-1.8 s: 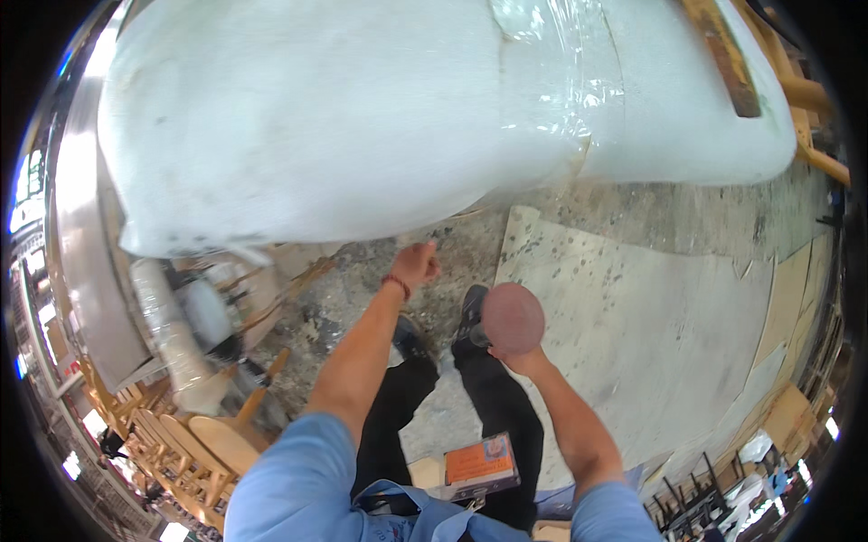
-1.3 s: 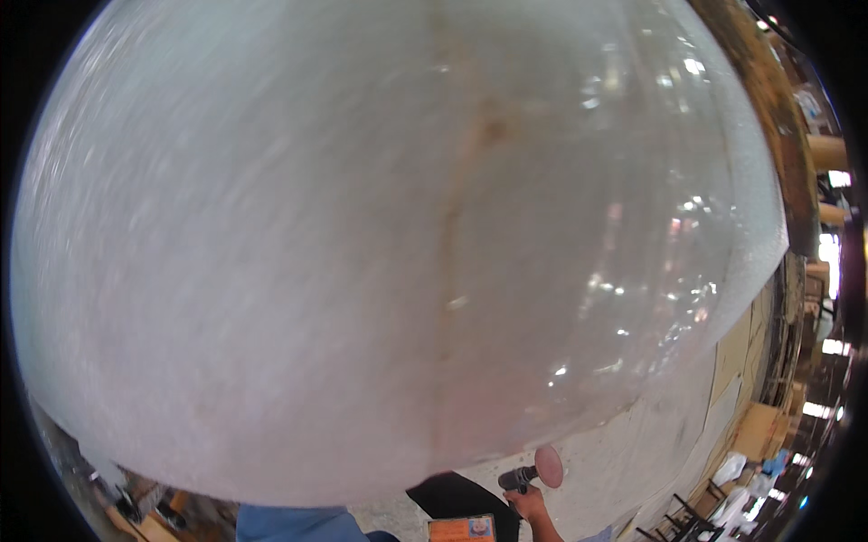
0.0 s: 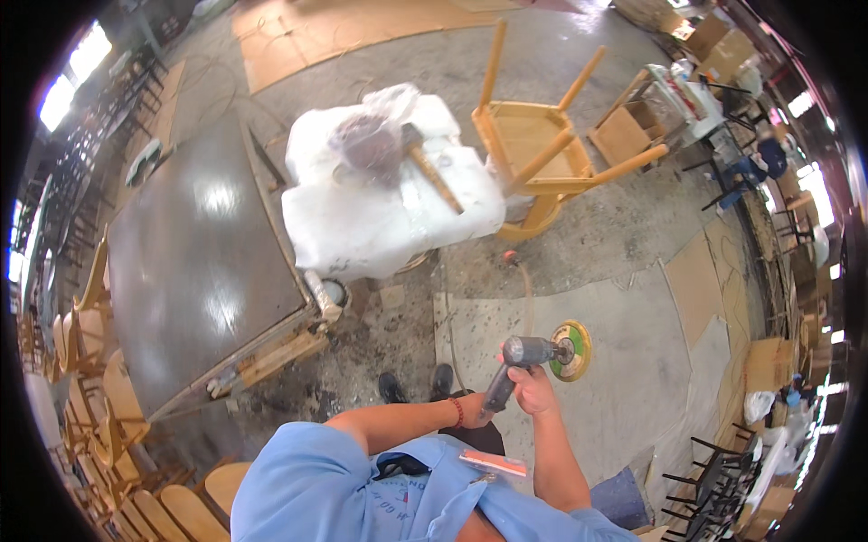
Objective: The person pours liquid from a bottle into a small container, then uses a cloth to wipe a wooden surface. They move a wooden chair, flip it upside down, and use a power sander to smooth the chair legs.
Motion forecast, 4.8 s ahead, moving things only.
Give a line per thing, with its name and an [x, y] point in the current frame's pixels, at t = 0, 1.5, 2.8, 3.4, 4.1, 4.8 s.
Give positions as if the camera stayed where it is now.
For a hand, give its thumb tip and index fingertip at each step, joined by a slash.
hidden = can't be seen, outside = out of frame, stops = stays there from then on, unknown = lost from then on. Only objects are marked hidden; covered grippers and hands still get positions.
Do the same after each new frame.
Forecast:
pneumatic disc sander: [536, 355] [575, 69] [677, 134] [627, 134] [685, 149] [681, 153]
air hose with orange coupler: [523, 282] [593, 200] hidden [670, 214] [689, 266] [726, 242]
left hand: [492, 415]/[501, 410] [584, 93]/[583, 88] [665, 183]/[659, 134] [567, 169]/[559, 154] [570, 159]/[568, 153] [648, 172]/[643, 160]
right hand: [509, 373]/[509, 349] [614, 212]/[605, 196] [665, 151]/[682, 130] [645, 143]/[636, 130] [694, 149]/[695, 148] [691, 155]/[686, 152]

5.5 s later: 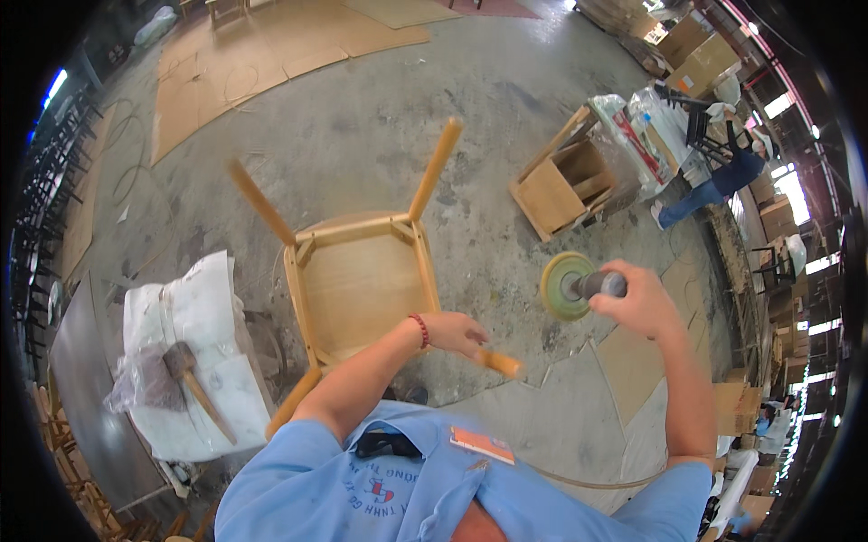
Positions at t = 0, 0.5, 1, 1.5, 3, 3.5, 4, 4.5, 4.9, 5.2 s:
pneumatic disc sander: [587, 285] [491, 128] [499, 122] [513, 125] [281, 90] [309, 89] [610, 144] [566, 286] [225, 279] [233, 295]
air hose with orange coupler: [597, 485] [499, 333] [503, 333] [525, 362] hidden hidden [546, 412] [423, 480] [225, 490] [241, 438]
wooden-handled mallet: [195, 388] [195, 388] [195, 388] [195, 388] [195, 388] [195, 388] [195, 388] [195, 388] [212, 370] [204, 370]
left hand: [475, 351]/[483, 329] [458, 154]/[453, 138] [462, 155]/[456, 141] [465, 159]/[460, 143] [281, 176]/[272, 174] [274, 172]/[265, 170] [224, 155]/[228, 154] [190, 407]/[191, 406] [224, 397]/[216, 396] [211, 403]/[207, 396]
right hand: [596, 302]/[606, 275] [480, 90]/[491, 100] [490, 87]/[502, 97] [505, 100]/[521, 100] [247, 103]/[262, 74] [274, 87]/[293, 79] [660, 126]/[609, 100] [607, 297]/[582, 265] [172, 292]/[187, 260] [193, 293]/[211, 271]

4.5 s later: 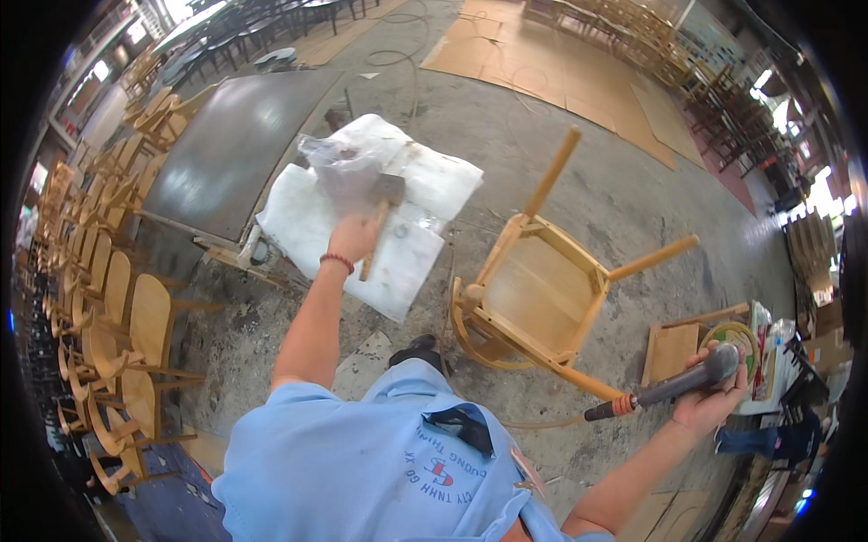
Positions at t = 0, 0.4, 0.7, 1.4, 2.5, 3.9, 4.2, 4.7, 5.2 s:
pneumatic disc sander: [712, 366] [543, 187] [479, 203] [433, 189] [423, 203] [423, 203] [423, 203] hidden hidden
air hose with orange coupler: [556, 421] [383, 290] [390, 284] [376, 237] [363, 263] stops
wooden-handled mallet: [380, 217] [395, 225] [399, 217] [383, 226] [403, 230] stops
white cloth-wrapped roll: [250, 247] [250, 247] [250, 247] [250, 247] [257, 239] [364, 265] [274, 250] stops
left hand: [381, 221]/[375, 223] [389, 249]/[379, 242] [384, 240]/[380, 234] [369, 258]/[367, 249] [258, 254]/[252, 252] [339, 275]/[344, 269] [244, 309]/[248, 310] [232, 357]/[236, 359] [229, 341]/[233, 342]
right hand: [744, 364]/[740, 342] [551, 153]/[564, 152] [471, 169]/[494, 173] [411, 194]/[407, 192] [400, 239]/[418, 224] [367, 269]/[374, 254] [273, 257]/[282, 244] stops

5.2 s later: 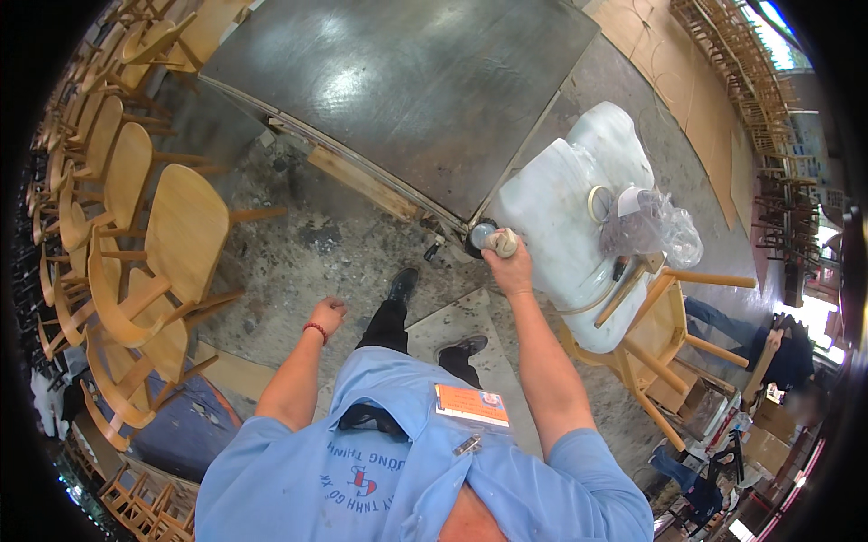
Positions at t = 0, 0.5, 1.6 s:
left hand: [348, 306]/[345, 301] [344, 306]/[341, 302] [326, 293]/[322, 287]
right hand: [488, 248]/[500, 232] [491, 245]/[503, 231] [510, 237]/[508, 238]

